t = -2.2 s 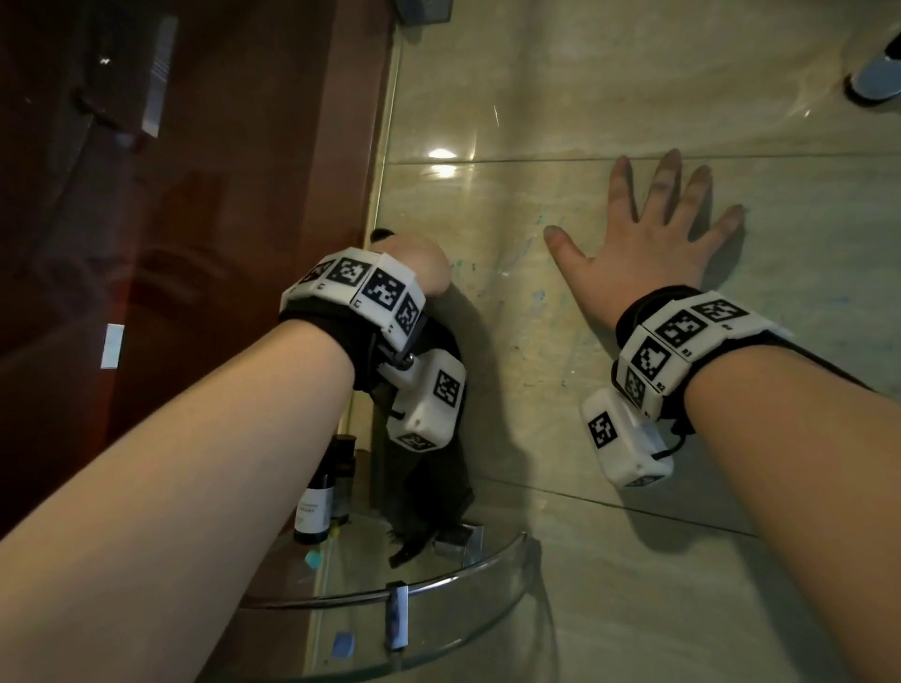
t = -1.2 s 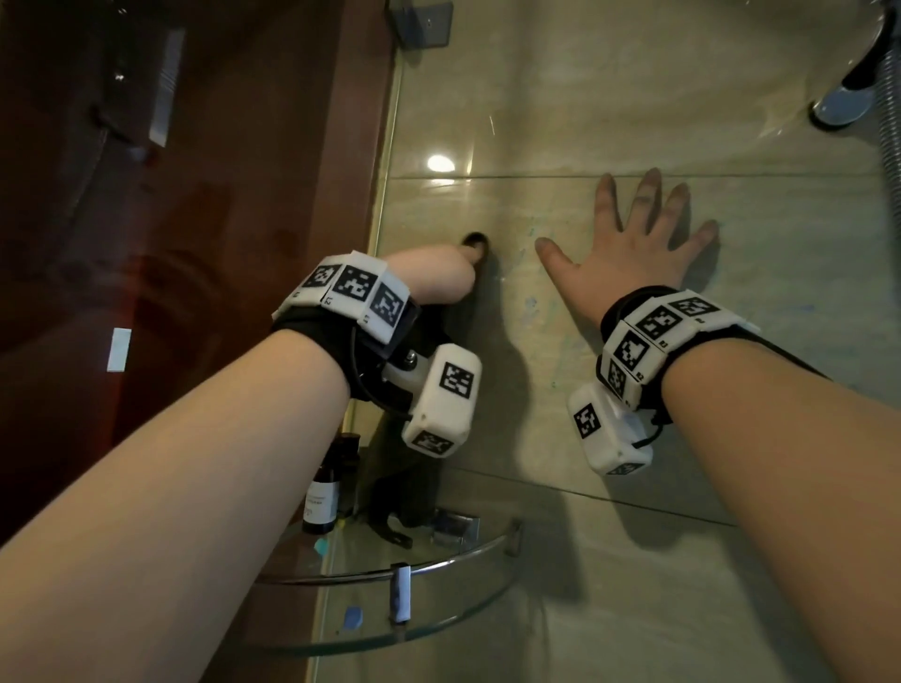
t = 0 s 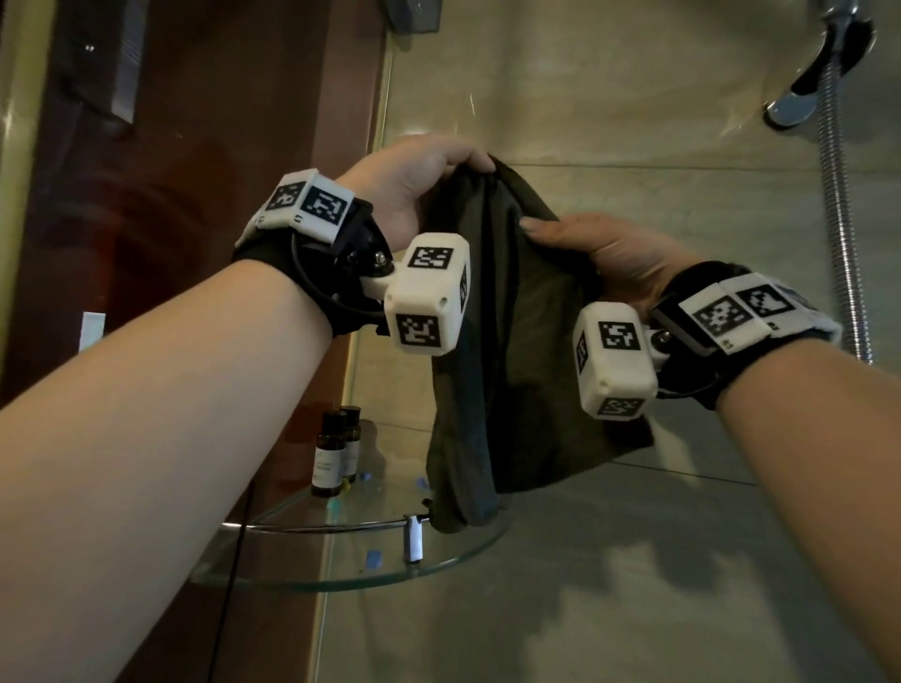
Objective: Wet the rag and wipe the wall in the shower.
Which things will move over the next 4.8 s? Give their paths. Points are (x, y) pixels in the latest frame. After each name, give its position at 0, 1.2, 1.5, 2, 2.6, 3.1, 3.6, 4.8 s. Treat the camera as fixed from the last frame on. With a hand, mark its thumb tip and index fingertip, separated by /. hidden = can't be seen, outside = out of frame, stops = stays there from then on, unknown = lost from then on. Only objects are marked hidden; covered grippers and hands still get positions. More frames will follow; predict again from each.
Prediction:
dark olive-green rag: (521, 359) (560, 347) (558, 340) (513, 357) (537, 347) (517, 367) (506, 364) (513, 423)
left hand: (487, 173)/(492, 174) (438, 189)/(393, 144) (439, 203)/(400, 148) (439, 203)/(402, 150) (439, 205)/(404, 152) (439, 207)/(405, 151) (440, 213)/(405, 155) (441, 238)/(408, 173)
right hand: (524, 234)/(500, 254) (520, 266)/(508, 184) (511, 270)/(465, 220) (460, 294)/(432, 276) (487, 275)/(471, 252) (462, 302)/(440, 282) (433, 305)/(423, 301) (442, 354)/(408, 340)

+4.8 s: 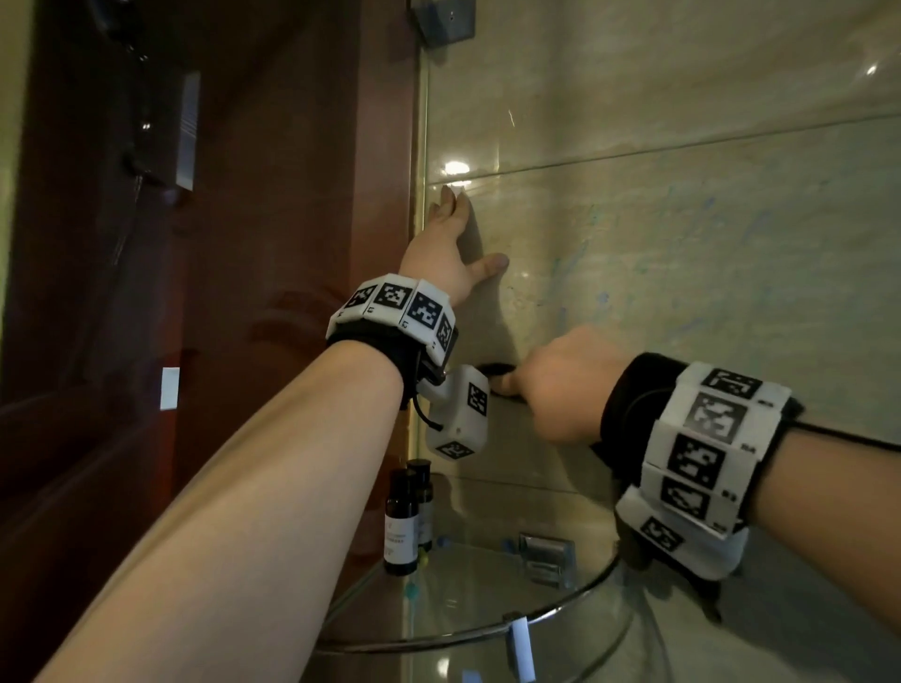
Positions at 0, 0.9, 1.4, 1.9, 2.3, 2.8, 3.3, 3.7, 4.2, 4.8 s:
dark olive-green rag: (619, 472) (627, 524) (628, 494) (631, 503) (624, 586) (654, 566) (675, 530) (669, 467) (665, 483) (620, 455)
left hand: (501, 256)/(457, 190) (503, 268)/(458, 202) (518, 293)/(460, 214) (517, 316)/(461, 229) (518, 316)/(460, 229) (520, 318)/(461, 231) (527, 326)/(463, 235) (527, 327)/(462, 234) (512, 294)/(469, 233) (491, 276)/(462, 222)
right hand: (520, 391)/(476, 377) (524, 428)/(485, 412) (545, 397)/(500, 378) (539, 421)/(494, 403) (523, 501)/(490, 481) (566, 468)/(510, 442) (587, 438)/(518, 407) (583, 384)/(530, 361) (580, 383)/(528, 343) (566, 348)/(522, 285)

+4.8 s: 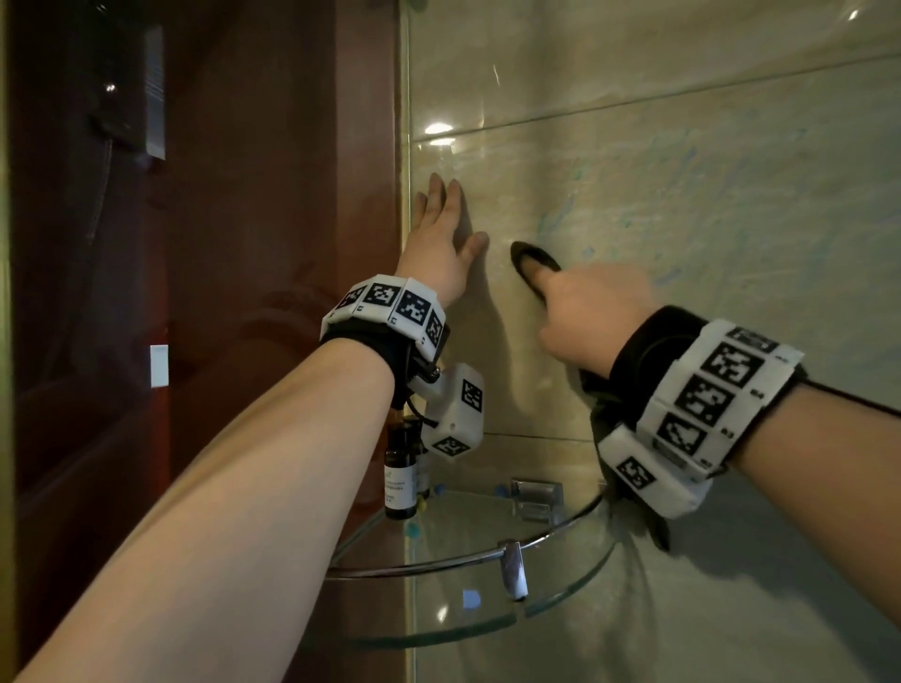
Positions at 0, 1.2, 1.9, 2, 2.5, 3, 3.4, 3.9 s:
dark olive-green rag: (604, 401) (610, 368) (580, 351) (578, 357) (602, 330) (652, 265) (577, 258) (636, 254)
left hand: (479, 235)/(449, 180) (481, 236)/(453, 180) (481, 240)/(454, 183) (482, 240)/(455, 183) (506, 223)/(458, 163) (505, 229)/(447, 151) stops
right hand: (553, 302)/(510, 242) (566, 276)/(535, 224) (544, 271)/(524, 201) (539, 273)/(515, 221) (564, 249)/(537, 197) (619, 189)/(609, 109) (552, 184)/(540, 104) (622, 164)/(650, 95)

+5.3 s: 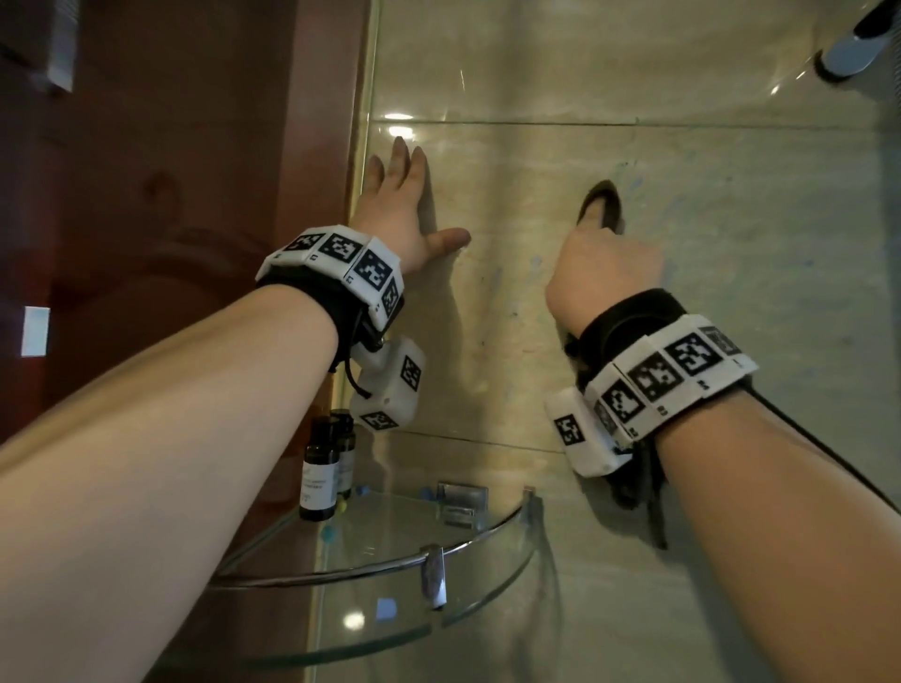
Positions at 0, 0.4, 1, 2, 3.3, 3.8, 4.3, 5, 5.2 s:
dark olive-green rag: (584, 373) (562, 364) (598, 388) (588, 389) (567, 395) (581, 396) (575, 405) (634, 399) (591, 417)
left hand: (463, 235)/(411, 147) (465, 238)/(414, 152) (465, 240)/(418, 158) (463, 252)/(431, 170) (448, 250)/(433, 177) (449, 250)/(434, 179) (451, 249)/(435, 178) (449, 249)/(437, 184) (450, 249)/(439, 184)
right hand: (577, 268)/(608, 185) (538, 265)/(540, 240) (586, 293)/(592, 281) (574, 300)/(614, 238) (544, 279)/(536, 245) (552, 268)/(546, 239) (556, 289)/(556, 248) (621, 275)/(617, 262) (559, 280)/(558, 249)

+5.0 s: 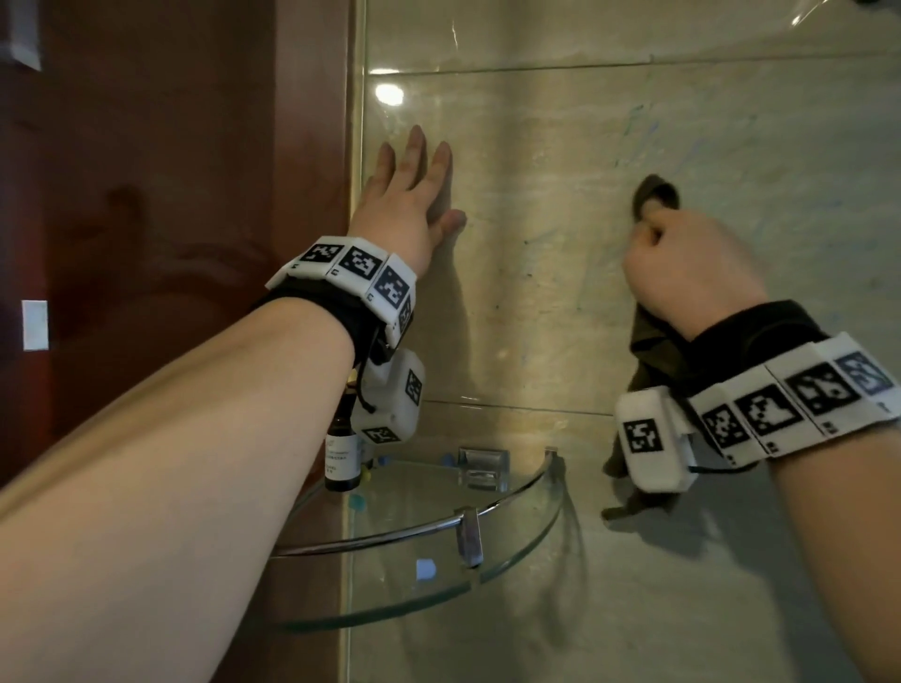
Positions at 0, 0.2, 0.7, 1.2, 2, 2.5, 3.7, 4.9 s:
dark olive-green rag: (655, 355) (612, 375) (549, 411) (591, 382) (603, 358) (581, 420) (593, 425) (625, 448)
left hand: (457, 211)/(441, 141) (458, 210)/(444, 141) (458, 206)/(443, 140) (458, 212)/(445, 145) (457, 211)/(446, 145) (457, 211)/(448, 147) (457, 209)/(448, 147) (481, 269)/(458, 192)
right hand: (641, 227)/(633, 215) (576, 236)/(573, 204) (481, 294)/(456, 263) (569, 258)/(537, 236) (591, 242)/(564, 223) (512, 297)/(479, 250) (520, 304)/(487, 253) (547, 329)/(512, 282)

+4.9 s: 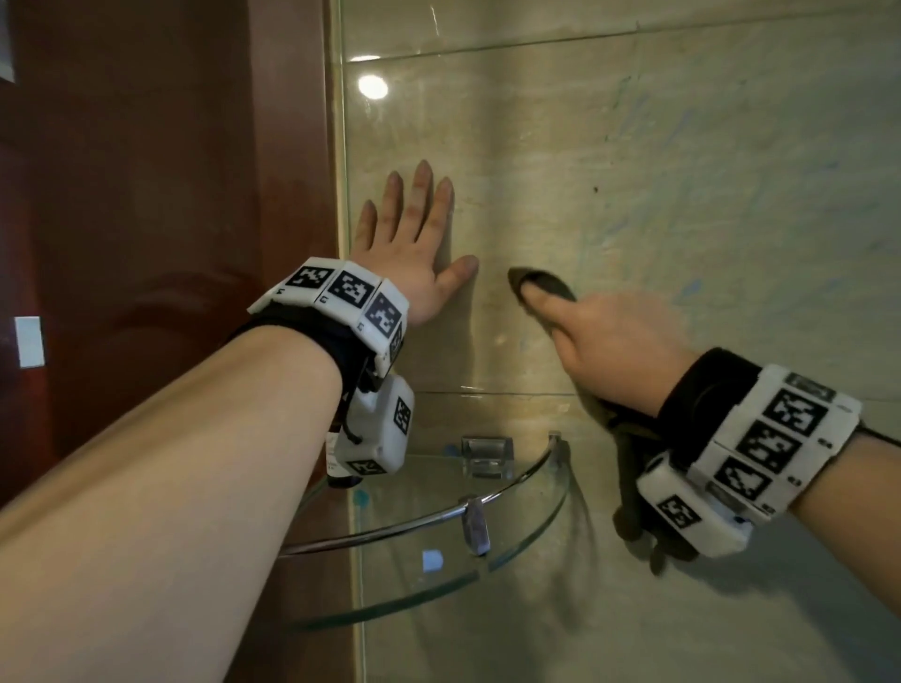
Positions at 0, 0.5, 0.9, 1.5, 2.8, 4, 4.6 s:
dark olive-green rag: (629, 430) (645, 502) (642, 434) (624, 413) (658, 532) (683, 434) (653, 469)
left hand: (474, 257)/(446, 179) (474, 257)/(444, 182) (473, 260)/(445, 184) (471, 257)/(443, 184) (511, 367)/(478, 203) (517, 371)/(484, 206) (516, 370)/(488, 210)
right hand: (544, 313)/(506, 268) (562, 380)/(497, 340) (598, 307)/(532, 261) (576, 282)/(536, 221) (561, 402)/(517, 351) (675, 288)/(660, 233) (619, 334)/(568, 269)

